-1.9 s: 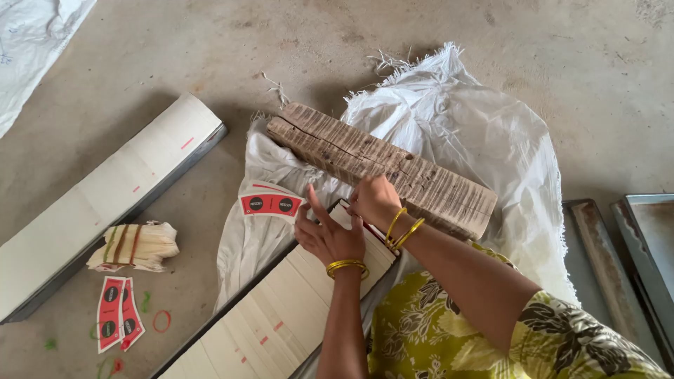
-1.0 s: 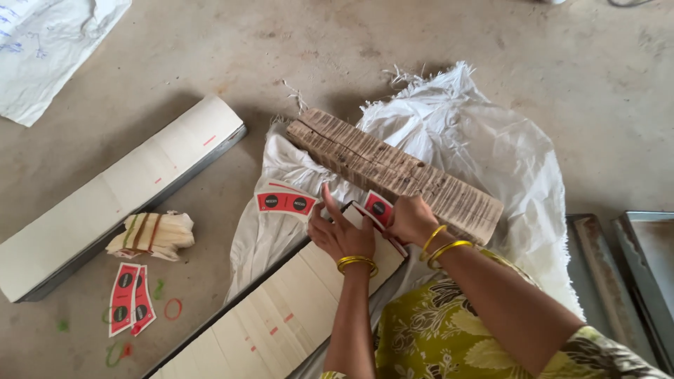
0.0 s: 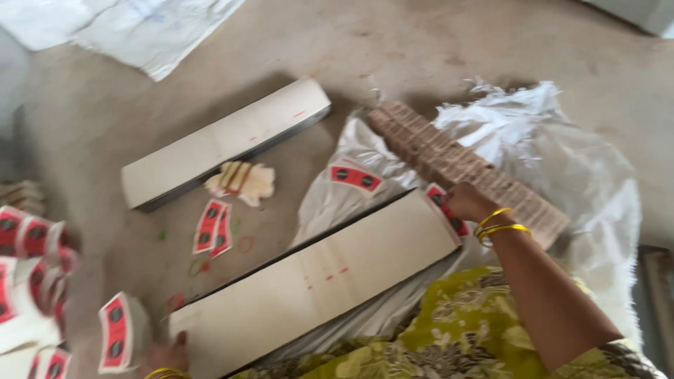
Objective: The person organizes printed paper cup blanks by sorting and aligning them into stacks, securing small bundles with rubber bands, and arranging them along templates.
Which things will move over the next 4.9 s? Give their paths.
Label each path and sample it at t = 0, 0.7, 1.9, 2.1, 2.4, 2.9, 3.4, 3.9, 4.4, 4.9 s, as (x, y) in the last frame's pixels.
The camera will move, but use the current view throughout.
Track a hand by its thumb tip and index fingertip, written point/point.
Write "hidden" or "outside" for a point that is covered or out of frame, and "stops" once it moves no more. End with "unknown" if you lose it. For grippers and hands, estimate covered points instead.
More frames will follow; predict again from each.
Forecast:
long metal tray packed with cup blanks: (316, 282) (304, 252) (316, 271) (315, 274) (311, 273) (334, 267) stops
small stack of red cup blanks: (447, 208) (447, 208) (447, 208) (447, 208) (447, 208) (443, 190) (445, 179) (638, 291) outside (670, 336)
left hand: (186, 326)/(156, 333) (179, 315)/(154, 316) (181, 320)/(162, 315) (194, 306)/(171, 303) (185, 315)/(161, 306) (402, 227)/(412, 223) (429, 210)/(439, 188) (513, 265)/(516, 238) (592, 332)/(573, 276) (564, 307)/(517, 246)
right hand: (441, 201)/(446, 207) (433, 198)/(448, 179) (445, 201)/(445, 198) (444, 211)/(447, 204) (442, 208)/(445, 204) (449, 210)/(452, 203) (442, 200)/(445, 195) (618, 323)/(613, 297) (585, 335)/(596, 302) (600, 335)/(602, 300)

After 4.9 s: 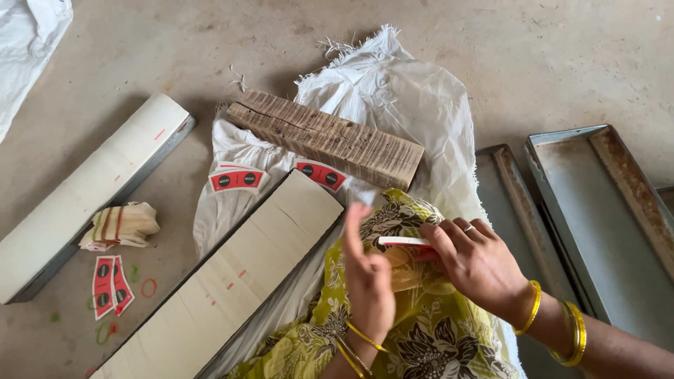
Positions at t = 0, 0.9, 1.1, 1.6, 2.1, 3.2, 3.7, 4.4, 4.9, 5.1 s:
long metal tray packed with cup blanks: (223, 282) (223, 282) (223, 282) (223, 282) (223, 282) (223, 282) (223, 282) (223, 282) (231, 267) (227, 267)
small stack of red cup blanks: (414, 245) (331, 164) (345, 182) (329, 181) (330, 173) (327, 185) (329, 187) (333, 188) hidden hidden
left hand: (371, 248)/(350, 206) (303, 153)/(287, 124) (326, 169)/(295, 146) (321, 182)/(286, 152) (322, 173)/(272, 148) (317, 177)/(261, 153) (319, 178)/(265, 154) (322, 184)/(276, 156) (280, 312)/(278, 299) (278, 317)/(278, 300)
right hand: (436, 256)/(428, 228) (342, 154)/(339, 142) (344, 168)/(350, 166) (330, 176)/(333, 172) (329, 171)/(335, 166) (341, 189)/(341, 186) (315, 177)/(321, 173) (327, 182)/(333, 179) (354, 205)/(356, 200) (371, 212)/(373, 203)

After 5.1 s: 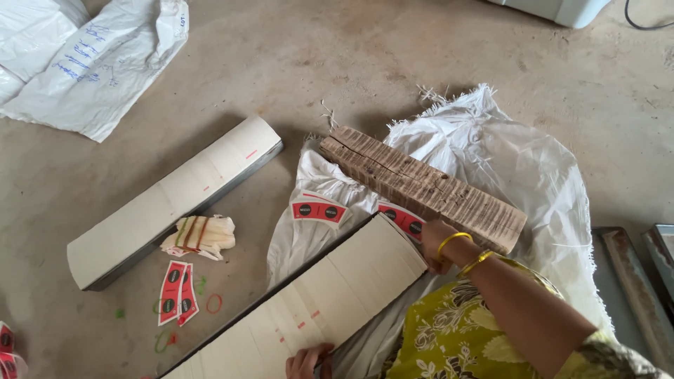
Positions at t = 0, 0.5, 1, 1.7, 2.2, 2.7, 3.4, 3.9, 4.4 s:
small stack of red cup blanks: (402, 221) (402, 221) (402, 221) (396, 219) (393, 216) (413, 225) outside outside outside
thin bunch of red cup blanks: hidden hidden hidden (327, 213) (325, 217) (396, 245) hidden hidden hidden
left hand: (325, 365)/(327, 346) (329, 367)/(335, 353) (324, 350)/(323, 342) (319, 218)/(324, 201) (318, 219)/(321, 207) (360, 243)/(378, 230) outside/(551, 361) outside/(486, 337) (490, 374)/(525, 360)
right hand: (441, 268)/(444, 259) (415, 250)/(423, 241) (429, 226)/(425, 218) (412, 226)/(408, 221) (405, 225)/(413, 222) (418, 229)/(414, 226) outside/(565, 364) outside/(557, 358) outside/(535, 378)

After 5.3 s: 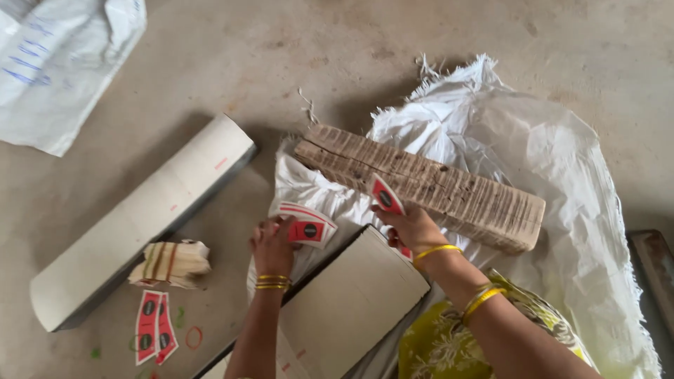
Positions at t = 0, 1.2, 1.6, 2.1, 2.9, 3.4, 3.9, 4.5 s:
small stack of red cup blanks: (392, 214) (374, 228) (368, 244) outside outside outside (395, 240) (399, 247)
thin bunch of red cup blanks: (300, 230) (301, 234) (311, 261) hidden hidden hidden hidden hidden
left hand: (295, 247)/(292, 224) (295, 242)/(288, 228) (281, 267)/(297, 252) outside outside (460, 369)/(481, 357) (384, 235)/(340, 203) (385, 239)/(331, 214)
right hand: (378, 213)/(381, 222) (357, 230)/(370, 243) (371, 210)/(343, 242) outside outside outside (390, 219)/(394, 216) (401, 230)/(401, 227)

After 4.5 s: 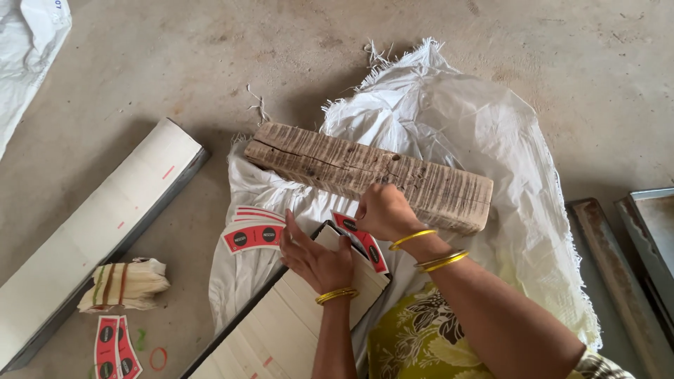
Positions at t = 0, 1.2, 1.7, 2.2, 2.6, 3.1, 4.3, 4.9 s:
small stack of red cup blanks: (254, 237) (254, 237) (254, 237) (254, 237) (254, 237) (254, 237) (254, 245) (322, 298)
left hand: (346, 234)/(287, 214) (340, 242)/(288, 217) (337, 241)/(281, 217) (317, 252)/(287, 232) (312, 276)/(311, 268) (302, 277)/(304, 265) (247, 243)/(243, 235) outside
right hand: (362, 223)/(363, 220) (370, 250)/(371, 248) (381, 262)/(381, 257) (374, 251)/(377, 247) (381, 273)/(381, 263) (415, 289)/(415, 276) (348, 254)/(352, 226) outside/(438, 346)

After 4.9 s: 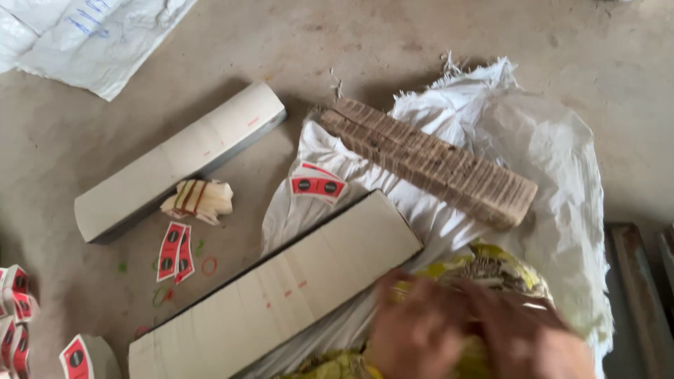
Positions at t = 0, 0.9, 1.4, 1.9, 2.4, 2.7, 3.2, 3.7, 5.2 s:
long metal tray packed with cup blanks: (279, 295) (279, 295) (279, 295) (279, 295) (279, 295) (279, 295) (279, 295) (279, 295) (295, 294)
small stack of red cup blanks: (366, 222) outside outside (420, 198) (410, 200) (408, 204) (404, 206) hidden hidden
left hand: (466, 324)/(461, 316) outside/(505, 329) (504, 344)/(523, 340) (394, 193)/(366, 163) (393, 191)/(355, 160) (399, 189)/(357, 160) (392, 199)/(353, 163) (393, 202)/(351, 169) (165, 356)/(146, 363)
right hand: (481, 308)/(468, 274) outside/(564, 359) outside/(577, 364) (412, 166)/(423, 167) (397, 192)/(403, 189) (392, 196)/(395, 192) (410, 211)/(409, 208) (415, 218)/(415, 215) (450, 263)/(453, 259)

